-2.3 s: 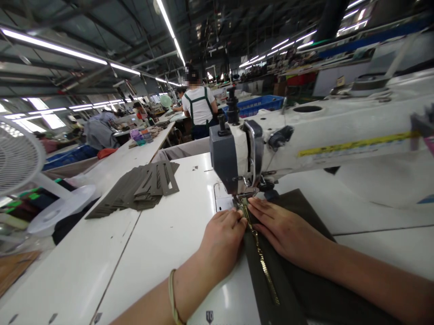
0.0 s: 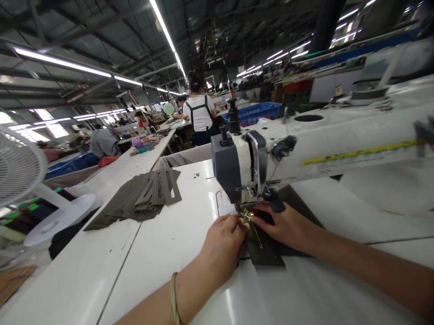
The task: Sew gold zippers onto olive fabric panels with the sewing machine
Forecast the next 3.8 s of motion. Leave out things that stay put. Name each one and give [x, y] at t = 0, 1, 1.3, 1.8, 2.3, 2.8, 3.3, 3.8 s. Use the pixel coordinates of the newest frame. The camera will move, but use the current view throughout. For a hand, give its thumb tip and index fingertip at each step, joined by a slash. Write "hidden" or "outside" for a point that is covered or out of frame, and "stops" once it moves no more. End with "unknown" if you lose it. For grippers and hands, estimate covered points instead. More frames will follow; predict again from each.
olive fabric panel with gold zipper: [279, 226] [283, 214] [283, 213] [283, 211] [279, 205] [281, 204] [278, 201] [279, 201]
left hand: [244, 232]/[250, 230] [246, 234]/[250, 229] [247, 242]/[252, 231] [249, 235]/[253, 236] [249, 233]/[251, 229] [244, 228]/[250, 230] [243, 224]/[247, 227] [241, 222]/[245, 225]
right hand: [253, 213]/[250, 215] [259, 246]/[250, 221] [265, 236]/[249, 225] [268, 235]/[252, 230] [265, 227]/[249, 222] [265, 223]/[250, 219] [261, 217]/[248, 215] [259, 217]/[248, 217]

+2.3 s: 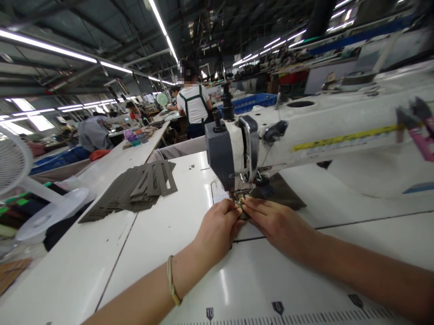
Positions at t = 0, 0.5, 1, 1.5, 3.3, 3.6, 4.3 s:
olive fabric panel with gold zipper: [270, 192] [272, 191] [269, 189] [270, 189] [291, 217] [296, 235] [291, 235]
left hand: [241, 219]/[243, 216] [236, 215]/[243, 217] [236, 212]/[239, 214] [234, 209]/[238, 213] [343, 293]/[341, 257] [237, 220]/[238, 211] [239, 214]/[242, 216]
right hand: [256, 213]/[242, 209] [257, 209]/[242, 206] [253, 204]/[240, 203] [251, 204]/[241, 205] unknown

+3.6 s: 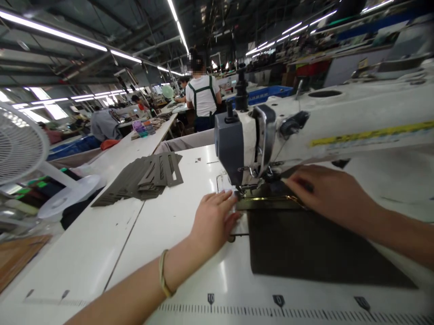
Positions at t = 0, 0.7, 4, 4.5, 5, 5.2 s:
right hand: [281, 183]/[285, 185] [257, 205]/[246, 199] unknown

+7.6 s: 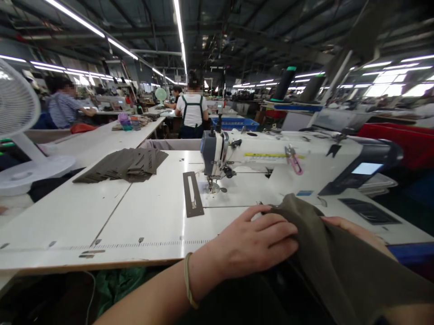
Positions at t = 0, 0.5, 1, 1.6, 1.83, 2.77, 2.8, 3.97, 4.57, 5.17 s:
olive fabric panel with gold zipper: [325, 262] [355, 273] [271, 216] [248, 216] [246, 214] [235, 210] [234, 214] [240, 212] [245, 209] [245, 209]
slotted olive zipper facing strip: [193, 193] [193, 193] [193, 193] [193, 193] [193, 193] [204, 231] [205, 231] [216, 227] [209, 221] [203, 218]
left hand: [287, 248]/[290, 247] [299, 249]/[301, 251] [229, 213]/[235, 208] [235, 242]/[224, 193] [238, 244]/[226, 193] [195, 257]/[199, 228] [195, 250]/[200, 225] [210, 206]/[213, 208] [209, 207]/[220, 199] [211, 206]/[220, 197]

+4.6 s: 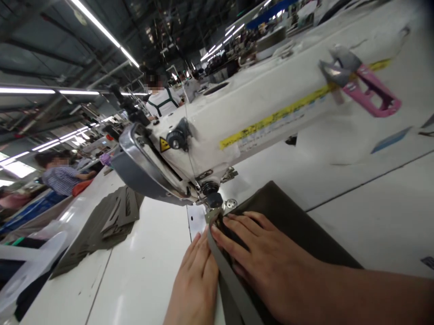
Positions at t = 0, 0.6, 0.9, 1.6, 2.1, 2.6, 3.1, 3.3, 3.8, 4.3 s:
olive fabric panel with gold zipper: [285, 248] [282, 243] [282, 243] [284, 248] [275, 251] [260, 229] [260, 230] [261, 241] [272, 264] [275, 265]
slotted olive zipper facing strip: [231, 275] [220, 273] [220, 274] [241, 273] [246, 269] [242, 251] [243, 250] [245, 252] [251, 263] [254, 259]
left hand: [214, 270]/[228, 241] [217, 264]/[226, 238] [215, 262]/[223, 242] [218, 259]/[225, 245] [222, 258]/[225, 244] [215, 237]/[220, 229] [217, 238]/[222, 228] [217, 240]/[221, 230] [216, 242]/[221, 231] [217, 243]/[220, 236]
right hand: [237, 260]/[212, 233] [226, 253]/[207, 230] [227, 256]/[207, 231] [242, 261]/[217, 237] [247, 259]/[208, 241] [239, 239]/[207, 220] [242, 243]/[207, 225] [231, 219]/[221, 214] [210, 210]/[217, 207] [221, 202]/[224, 206]

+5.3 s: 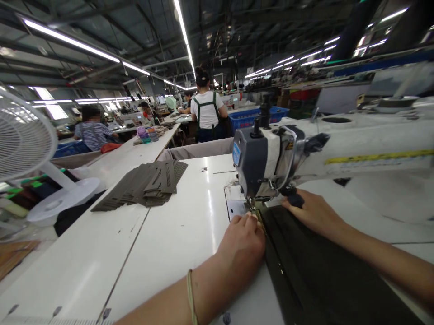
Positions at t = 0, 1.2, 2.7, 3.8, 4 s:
olive fabric panel with gold zipper: [319, 266] [314, 258] [322, 246] [332, 249] [332, 246]
slotted olive zipper facing strip: [279, 266] [278, 257] [272, 257] [278, 248] [278, 247]
left hand: [260, 235]/[262, 233] [263, 230]/[264, 223] [255, 238]/[266, 228] [267, 259]/[275, 248] [271, 256]/[276, 246]
right hand: [284, 199]/[287, 202] [289, 231]/[269, 220] [308, 304]/[285, 273] [323, 321]/[290, 301] [321, 316]/[290, 298]

